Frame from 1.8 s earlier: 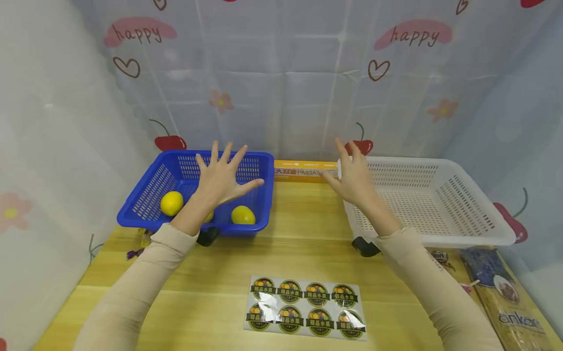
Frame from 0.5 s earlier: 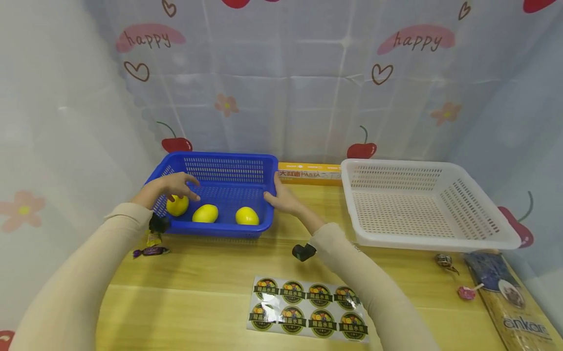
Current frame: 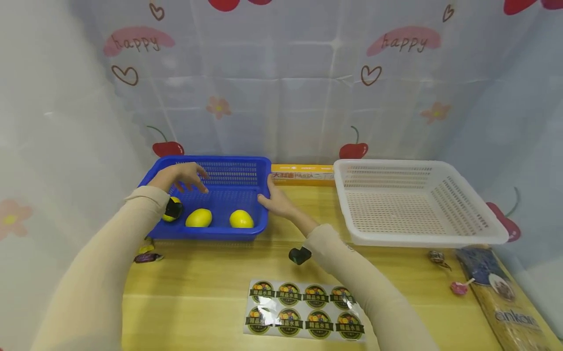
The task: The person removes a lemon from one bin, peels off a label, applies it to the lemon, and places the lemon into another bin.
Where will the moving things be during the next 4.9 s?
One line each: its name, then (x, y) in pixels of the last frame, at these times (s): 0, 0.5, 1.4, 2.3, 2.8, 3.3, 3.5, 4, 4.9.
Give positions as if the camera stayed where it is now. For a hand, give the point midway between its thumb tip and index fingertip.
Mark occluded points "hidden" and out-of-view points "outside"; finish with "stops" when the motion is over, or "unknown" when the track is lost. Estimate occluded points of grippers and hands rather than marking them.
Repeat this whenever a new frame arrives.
yellow lemon: (199, 218) (199, 218) (202, 218) (206, 215) (212, 188) (216, 182) (217, 181) (242, 195) (300, 236)
left hand: (211, 185) (212, 206) (211, 216) (213, 214) (219, 185) (220, 177) (223, 176) (245, 190) (308, 238)
right hand: (267, 184) (267, 184) (266, 185) (266, 185) (266, 184) (266, 184) (266, 184) (282, 203) (330, 282)

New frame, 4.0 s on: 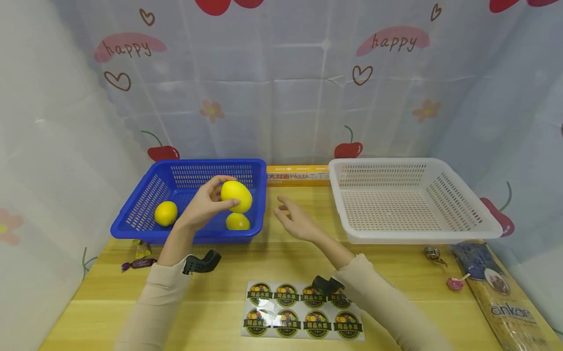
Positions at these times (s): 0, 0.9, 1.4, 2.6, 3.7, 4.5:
yellow lemon: (236, 197) (295, 236) (304, 243) (303, 233) stops
white sheet of round fruit labels: (301, 310) (301, 310) (301, 311) (300, 309) (291, 282) (280, 287)
round dark green fruit label: (340, 297) (340, 297) (338, 295) (339, 295) (324, 257) (309, 256)
left hand: (240, 192) (305, 238) (311, 245) (308, 244) (306, 267) (302, 256)
right hand: (278, 204) (328, 281) (331, 292) (334, 299) (321, 251) (315, 250)

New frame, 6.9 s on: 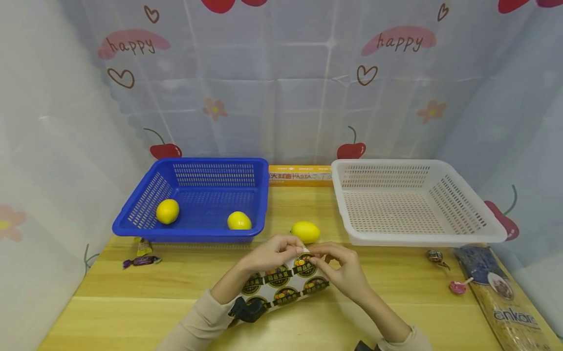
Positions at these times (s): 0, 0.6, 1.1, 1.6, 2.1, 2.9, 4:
yellow lemon: (305, 232) (305, 232) (305, 232) (305, 232) (305, 232) (305, 232) (299, 223)
white sheet of round fruit labels: (277, 284) (276, 285) (272, 282) (278, 294) (278, 300) stops
round dark green fruit label: (304, 265) (304, 265) (304, 266) (309, 264) (308, 266) (324, 251) (322, 245)
left hand: (305, 254) (308, 255) (308, 254) (307, 255) (301, 258) (310, 257) (305, 216)
right hand: (313, 257) (314, 259) (315, 263) (314, 257) (316, 264) (335, 250) (332, 245)

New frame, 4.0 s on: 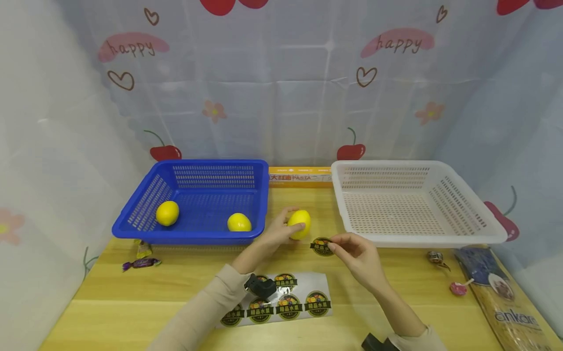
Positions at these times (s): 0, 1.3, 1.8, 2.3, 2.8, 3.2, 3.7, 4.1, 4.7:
yellow lemon: (299, 224) (302, 215) (304, 215) stops
round dark green fruit label: (323, 247) (306, 217) stops
left hand: (305, 217) (304, 200) (306, 200) stops
right hand: (333, 246) (316, 215) (315, 214) (316, 209) (317, 207) (318, 205) stops

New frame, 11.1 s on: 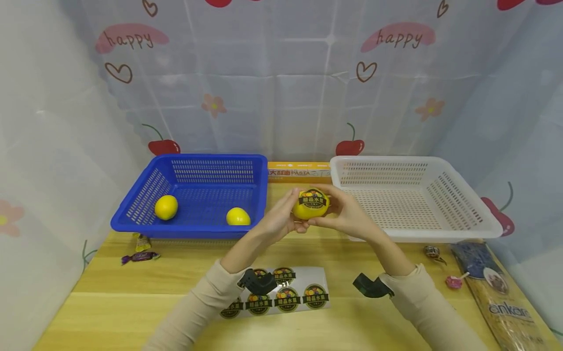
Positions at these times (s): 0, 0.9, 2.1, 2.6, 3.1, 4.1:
yellow lemon: (311, 205) (345, 179) hidden hidden (350, 184) (353, 185)
round dark green fruit label: (313, 200) (350, 175) hidden hidden (351, 179) (357, 181)
left hand: (308, 191) (255, 190) (240, 202) (245, 216) (243, 217) (239, 220)
right hand: (312, 206) (346, 181) unknown

